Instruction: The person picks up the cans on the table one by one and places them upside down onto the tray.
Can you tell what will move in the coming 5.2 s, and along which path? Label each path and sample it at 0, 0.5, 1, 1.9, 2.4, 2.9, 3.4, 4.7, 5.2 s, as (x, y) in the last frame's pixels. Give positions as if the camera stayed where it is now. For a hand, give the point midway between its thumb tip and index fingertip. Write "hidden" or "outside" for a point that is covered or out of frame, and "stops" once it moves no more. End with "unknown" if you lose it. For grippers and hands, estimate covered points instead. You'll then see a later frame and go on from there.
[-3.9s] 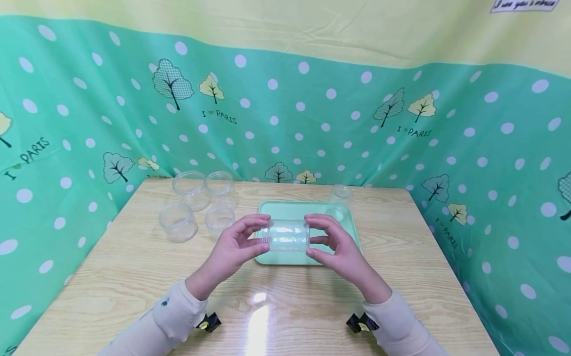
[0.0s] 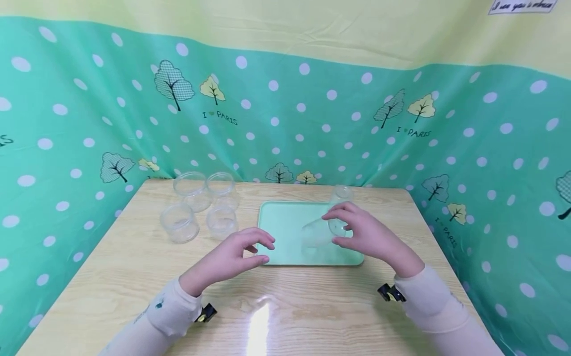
narrow clear plastic jar: (322, 234) (330, 235) (333, 232) (342, 235) (343, 235) (342, 236) (342, 236) hidden hidden
right hand: (326, 231) (331, 228) (333, 227) (339, 230) (340, 231) (339, 232) (338, 231) (323, 233) (313, 241)

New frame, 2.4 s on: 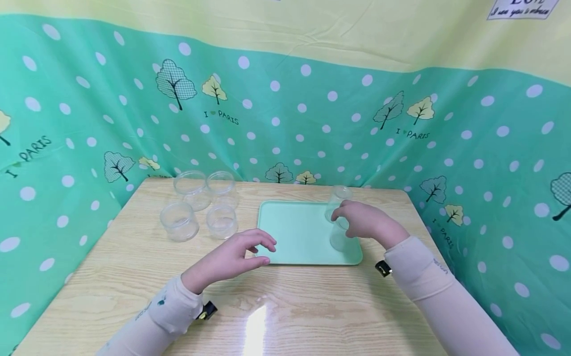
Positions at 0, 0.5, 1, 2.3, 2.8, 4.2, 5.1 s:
left hand: (268, 259) (268, 261) (269, 262) (267, 259) (267, 257) (261, 257) (241, 255)
right hand: (339, 230) (338, 231) (338, 231) (323, 232) (314, 240) (304, 253) (301, 255)

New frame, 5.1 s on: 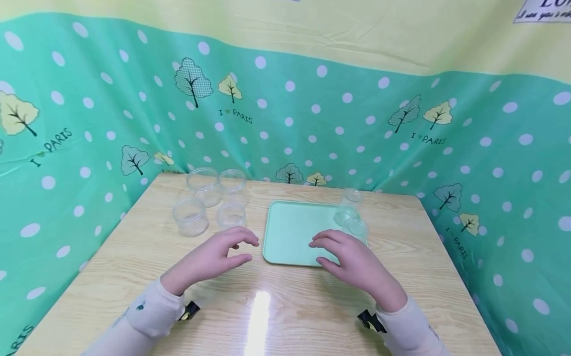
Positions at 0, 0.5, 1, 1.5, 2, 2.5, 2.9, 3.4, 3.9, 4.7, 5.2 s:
wide clear plastic jar: (191, 217) (191, 217) (191, 217) (191, 217) (191, 217) (195, 219) (196, 218) (193, 219) (192, 215) (198, 203) (206, 202)
left hand: (251, 253) (228, 247) (216, 228) (202, 214) (198, 212) (193, 217) (194, 217) (191, 219) (188, 211) (191, 202) (192, 200)

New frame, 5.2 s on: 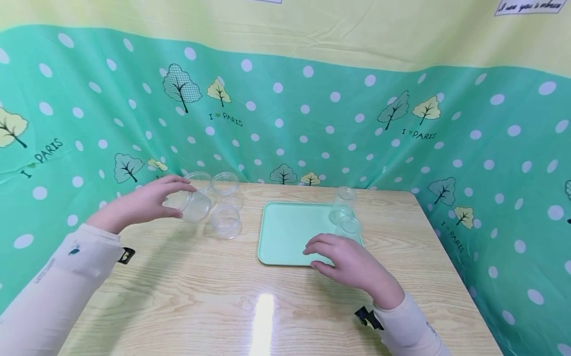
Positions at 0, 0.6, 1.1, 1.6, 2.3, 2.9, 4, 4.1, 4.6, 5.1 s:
wide clear plastic jar: (192, 205) (201, 207) (216, 207) (225, 209) (236, 204) (251, 209) (276, 226) (276, 227) (279, 231) (282, 233)
left hand: (183, 204) (193, 206) (206, 209) (215, 214) (226, 210) (239, 215) (259, 233) (260, 234) (262, 238) (264, 240)
right hand: (305, 263) (307, 260) (312, 255) (312, 256) (313, 252) (315, 247) (317, 232) (316, 232) (310, 236) (308, 237)

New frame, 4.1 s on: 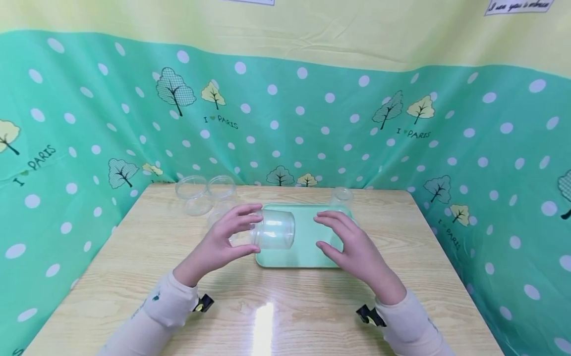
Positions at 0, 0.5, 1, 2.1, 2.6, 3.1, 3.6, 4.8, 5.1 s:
wide clear plastic jar: (272, 229) (275, 233) (279, 235) (284, 239) stops
left hand: (256, 237) (258, 240) (261, 243) (265, 247) (266, 248) (267, 249) (267, 250) (267, 245) (265, 243)
right hand: (313, 233) (307, 237) (305, 238) (300, 244) stops

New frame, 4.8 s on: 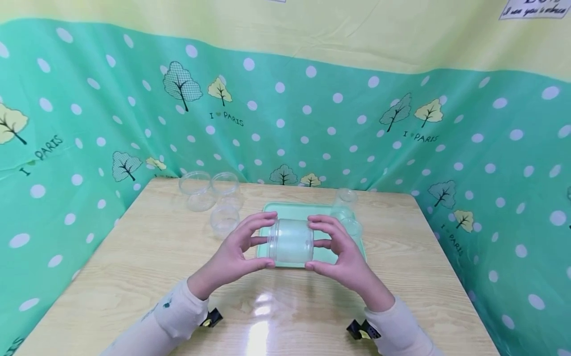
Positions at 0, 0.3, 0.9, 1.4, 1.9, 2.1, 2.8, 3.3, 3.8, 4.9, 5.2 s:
wide clear plastic jar: (291, 241) (292, 240) (296, 235) (303, 228) (308, 221) (308, 216) (313, 203) (313, 200) (314, 199) (309, 205) (310, 209)
left hand: (271, 245) (269, 243) (267, 236) (271, 239) (277, 253) (280, 258) (283, 272) (282, 273) (285, 278) (285, 283) (284, 284)
right hand: (305, 246) (305, 245) (310, 242) (316, 236) (322, 227) (322, 222) (324, 205) (318, 199) (315, 197) (305, 199) (305, 202)

